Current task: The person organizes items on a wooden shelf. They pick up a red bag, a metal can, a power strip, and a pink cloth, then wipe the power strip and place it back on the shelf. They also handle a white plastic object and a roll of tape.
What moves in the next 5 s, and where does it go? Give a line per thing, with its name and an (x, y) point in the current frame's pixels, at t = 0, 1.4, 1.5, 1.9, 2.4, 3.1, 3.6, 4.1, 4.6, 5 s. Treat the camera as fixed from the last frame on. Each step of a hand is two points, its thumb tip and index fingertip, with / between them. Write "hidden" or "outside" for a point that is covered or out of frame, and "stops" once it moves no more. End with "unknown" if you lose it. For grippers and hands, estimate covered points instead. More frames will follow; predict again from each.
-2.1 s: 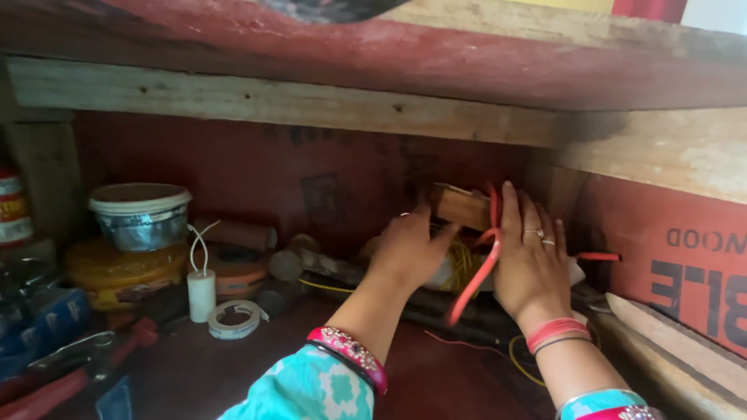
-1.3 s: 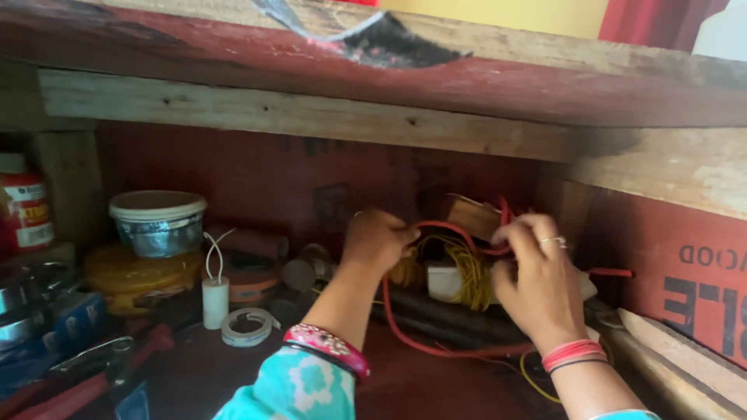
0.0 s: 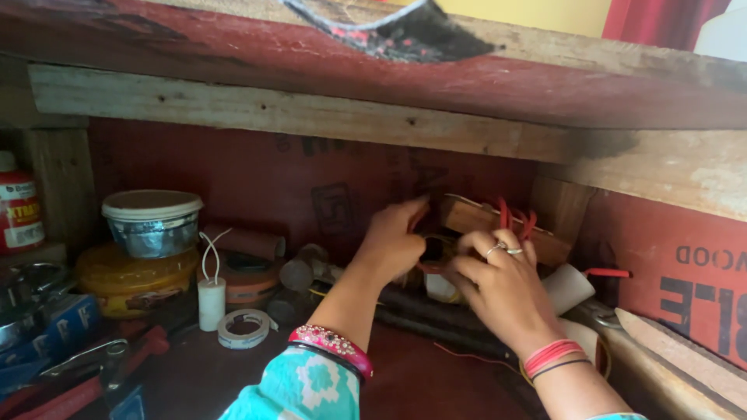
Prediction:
red electrical cable: (504, 224) (436, 221) (430, 252) (434, 276) (515, 267) stops
left hand: (424, 231)/(432, 197) (394, 207)/(393, 182) (390, 242)/(380, 219) (391, 249)/(381, 252) (390, 206)/(383, 221) (387, 372)/(376, 320) outside/(388, 389) outside outside unknown
right hand: (456, 281)/(455, 270) (455, 284)/(455, 248) (455, 285)/(458, 249) (458, 274)/(466, 219) (494, 263)/(480, 227) (490, 383)/(466, 314) outside/(461, 367) outside outside outside

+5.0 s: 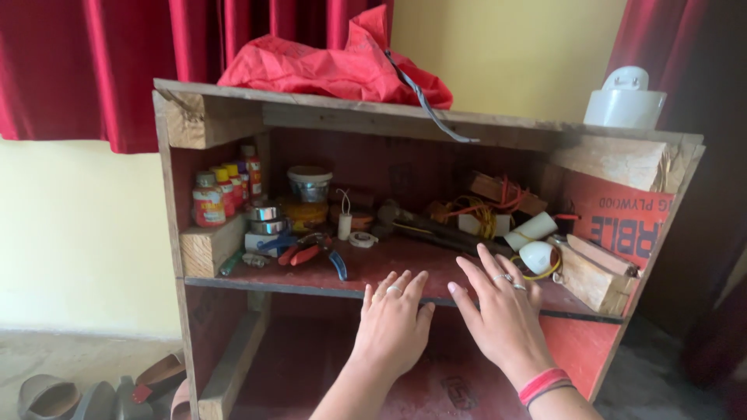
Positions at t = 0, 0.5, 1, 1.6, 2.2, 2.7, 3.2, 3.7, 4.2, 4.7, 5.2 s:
roll of clear tape: (623, 110) (623, 110) (623, 110) (623, 110) (548, 109) (540, 95) (538, 82) (568, 78) (591, 120) (570, 199) (492, 258)
white plastic plug-in device: (626, 82) (626, 82) (626, 82) (626, 82) (554, 93) (544, 73) (581, 49) (608, 51) (607, 89) (577, 146) (528, 233)
left hand: (429, 303)/(419, 270) (438, 251)/(427, 215) (501, 89)/(506, 65) (481, 111)/(480, 103) (523, 122)/(505, 107) (542, 114)/(512, 88) (549, 98)/(523, 82) (579, 90)/(556, 62) (591, 122)/(570, 103) (542, 191)/(542, 187) (487, 268)/(478, 261)
right hand: (454, 287)/(464, 257) (454, 248)/(464, 215) (508, 99)/(515, 81) (501, 102)/(506, 87) (537, 111)/(551, 90) (546, 67)/(555, 58) (591, 32)/(597, 25) (613, 29)/(631, 21) (596, 79)/(626, 62) (565, 162)/(591, 115) (516, 245)/(531, 217)

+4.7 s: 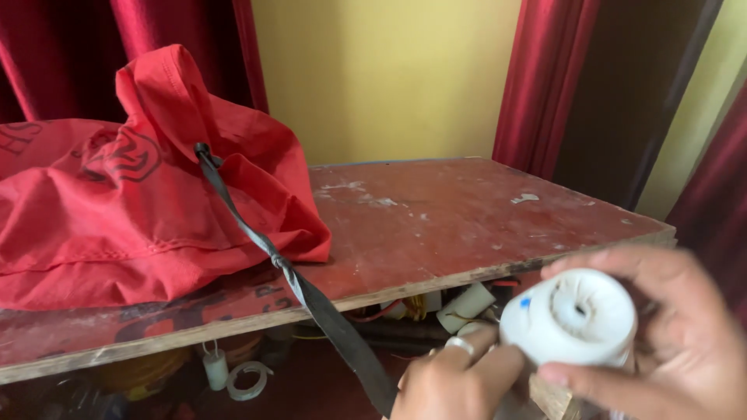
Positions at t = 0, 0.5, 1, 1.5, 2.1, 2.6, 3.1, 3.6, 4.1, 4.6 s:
roll of clear tape: (560, 391) (438, 406) outside outside (449, 418) (450, 410) (449, 412) (453, 408) (454, 413) outside
white plastic plug-in device: (572, 321) (487, 388) (502, 419) outside outside (487, 384) (449, 380) (457, 359) (450, 375) (478, 366)
left hand: (515, 388)/(513, 376) outside/(420, 412) outside/(421, 404) outside/(404, 388) outside/(404, 377) outside/(410, 397) outside/(411, 404) outside/(412, 389) outside/(415, 382) outside/(448, 414)
right hand: (559, 367)/(596, 267) (474, 411)/(487, 353) outside/(502, 385) outside/(460, 409) outside/(525, 397) (475, 391)/(490, 343) (443, 383)/(447, 337) (439, 378)/(466, 321) (441, 394)/(428, 353) (499, 348)/(479, 319)

